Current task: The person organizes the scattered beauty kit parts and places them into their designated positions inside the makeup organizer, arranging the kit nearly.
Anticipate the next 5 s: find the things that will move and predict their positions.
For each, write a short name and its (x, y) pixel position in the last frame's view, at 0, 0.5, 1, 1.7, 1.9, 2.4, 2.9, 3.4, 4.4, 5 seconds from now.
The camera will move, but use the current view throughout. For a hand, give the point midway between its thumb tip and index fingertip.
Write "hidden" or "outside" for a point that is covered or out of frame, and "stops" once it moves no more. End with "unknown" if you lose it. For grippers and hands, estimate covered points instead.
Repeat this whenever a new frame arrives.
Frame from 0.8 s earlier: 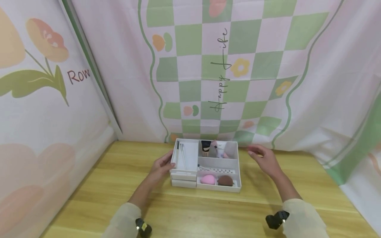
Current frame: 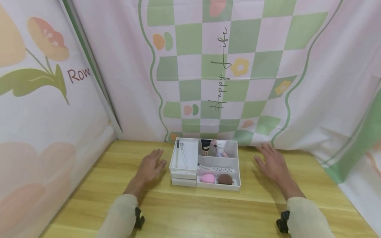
pink cosmetic tube: (220, 148) (220, 148) (220, 148) (220, 148) (216, 144) (216, 144) (218, 144) (226, 148) (232, 147) (234, 148)
left hand: (172, 155) (169, 153) (180, 152) (182, 158) stops
right hand: (264, 152) (259, 146) (238, 135) (226, 137) (225, 139) (224, 140) (225, 139) (230, 138) (244, 139) (247, 142)

